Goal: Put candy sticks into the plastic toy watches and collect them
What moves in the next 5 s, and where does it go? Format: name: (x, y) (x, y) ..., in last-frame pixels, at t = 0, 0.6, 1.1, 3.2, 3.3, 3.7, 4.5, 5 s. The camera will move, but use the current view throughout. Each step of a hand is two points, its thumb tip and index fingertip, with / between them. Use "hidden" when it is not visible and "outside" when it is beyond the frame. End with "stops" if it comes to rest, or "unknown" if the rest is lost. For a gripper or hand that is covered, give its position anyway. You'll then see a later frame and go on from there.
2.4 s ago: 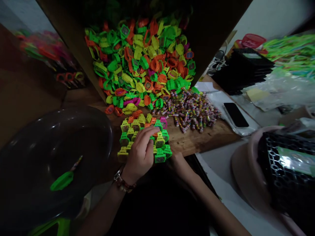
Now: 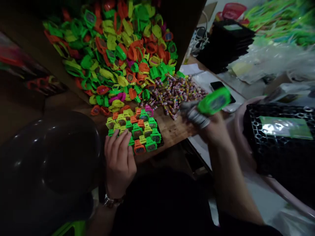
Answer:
green toy watch with candy stick: (215, 102) (166, 141) (162, 141) (154, 153) stops
yellow toy watch: hidden hidden hidden hidden hidden (131, 33) (134, 48) (149, 57)
wrapped candy stick: hidden hidden hidden (165, 107) (165, 102) (152, 80) (157, 89) (157, 91)
left hand: (129, 149)/(133, 133) (158, 145)/(165, 130) (171, 144)/(165, 128) unknown
right hand: (174, 126)/(173, 123) (166, 146)/(162, 146) (162, 147)/(159, 146) (171, 114)/(165, 105) (168, 109)/(163, 101) (159, 96)/(151, 82) (167, 110)/(158, 99) (167, 106)/(158, 99)

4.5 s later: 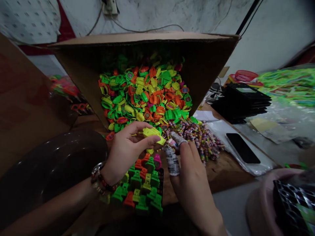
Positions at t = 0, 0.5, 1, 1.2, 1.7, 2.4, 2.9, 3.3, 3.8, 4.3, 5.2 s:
yellow toy watch: (154, 136) (158, 136) (160, 140) (173, 156) (169, 185) (166, 191) (165, 186) (162, 187) stops
yellow toy watch: (150, 148) (150, 148) (150, 148) (150, 148) (150, 148) (150, 148) (150, 148) (150, 148) (154, 142) (158, 156) (160, 154)
wrapped candy stick: hidden hidden hidden hidden hidden hidden hidden hidden (182, 142) (174, 157) (184, 154)
right hand: (178, 165)/(170, 153) (179, 159)/(170, 150) (172, 154)/(172, 154) (183, 165)/(178, 162) (165, 190)/(162, 190) (162, 193)/(155, 190) (163, 193)/(156, 192) (167, 151)/(165, 149) (184, 156)/(178, 142) (190, 179)/(177, 169) (193, 168)/(185, 158)

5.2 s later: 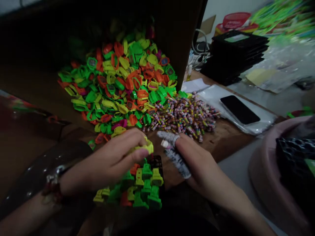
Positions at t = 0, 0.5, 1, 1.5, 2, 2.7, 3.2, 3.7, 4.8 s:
yellow toy watch: (145, 147) (147, 155) (143, 161) (142, 141) (171, 145) (158, 160) (152, 157) stops
orange toy watch: (133, 141) (133, 141) (133, 141) (133, 141) (133, 141) (133, 141) (133, 141) (130, 133) (134, 141)
wrapped candy stick: (165, 144) (157, 154) hidden hidden hidden hidden hidden hidden hidden
left hand: (146, 146)/(145, 152) (149, 165)/(148, 169) (142, 162)/(139, 167) (153, 141)/(144, 140) (153, 171)/(156, 151) (153, 173)/(152, 144) (109, 144)/(114, 129) (131, 130)/(132, 127) (129, 154)/(132, 131)
right hand: (178, 157)/(165, 149) (174, 170)/(158, 165) (157, 163)/(154, 167) (158, 148)/(158, 148) (164, 153)/(163, 150) (160, 164)/(156, 165) (173, 139)/(166, 135) (163, 139)/(161, 138) (151, 158)/(135, 153)

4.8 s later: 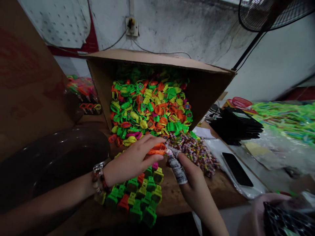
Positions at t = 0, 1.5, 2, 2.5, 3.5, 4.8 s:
orange toy watch: (157, 150) (184, 215) (190, 189) (193, 174) (166, 170) (170, 172)
orange toy watch: (139, 143) (139, 143) (139, 143) (139, 143) (139, 143) (157, 137)
right hand: (176, 166)/(166, 157) (202, 206)/(184, 218) (168, 213)/(149, 231) (181, 182)/(176, 178) (162, 182)/(156, 174) (187, 141)/(181, 134)

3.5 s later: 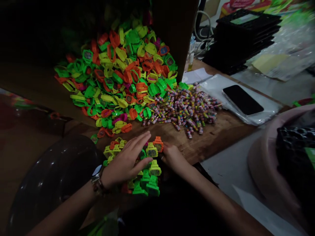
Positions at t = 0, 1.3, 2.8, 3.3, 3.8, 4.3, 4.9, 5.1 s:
orange toy watch: (127, 128) (132, 117) (149, 140) (179, 153) (164, 165) (166, 164) (163, 166) (161, 163)
left hand: (151, 159)/(153, 136) (126, 114)/(124, 109) (153, 145)/(149, 139) (173, 153)/(162, 142) (151, 163)/(159, 153) (165, 164)/(167, 159) (161, 166)/(159, 163) (162, 169)/(162, 159)
right hand: (160, 154)/(152, 150) (160, 108)/(153, 102) (163, 147)/(165, 149) (176, 162)/(171, 159) (165, 168)/(160, 169) (162, 167)/(162, 167) (162, 169)/(160, 168) (161, 169)/(157, 168)

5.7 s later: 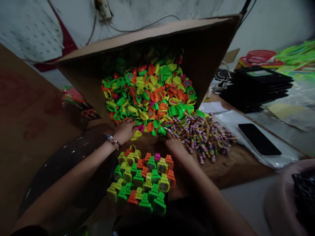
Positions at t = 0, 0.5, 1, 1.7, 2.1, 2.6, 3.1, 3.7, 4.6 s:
yellow toy watch: (137, 134) (147, 132) (158, 138) (161, 144) (161, 150) (165, 184) (193, 208) (172, 200) (172, 197)
wrapped candy stick: hidden (165, 134) (174, 138) hidden hidden hidden hidden hidden hidden
left hand: (140, 130)/(141, 128) (148, 138)/(145, 129) (165, 146)/(167, 125) (168, 151)/(167, 135) (170, 156)/(169, 149) (182, 193)/(172, 184) outside/(168, 210) (165, 217)/(171, 199) (169, 205)/(173, 186)
right hand: (169, 143)/(162, 142) (165, 142)/(162, 134) (184, 153)/(174, 143) (185, 152)/(176, 152) (181, 155)/(178, 158) (191, 200)/(184, 193) (184, 218)/(178, 213) (174, 205)/(167, 198) (172, 211)/(168, 198)

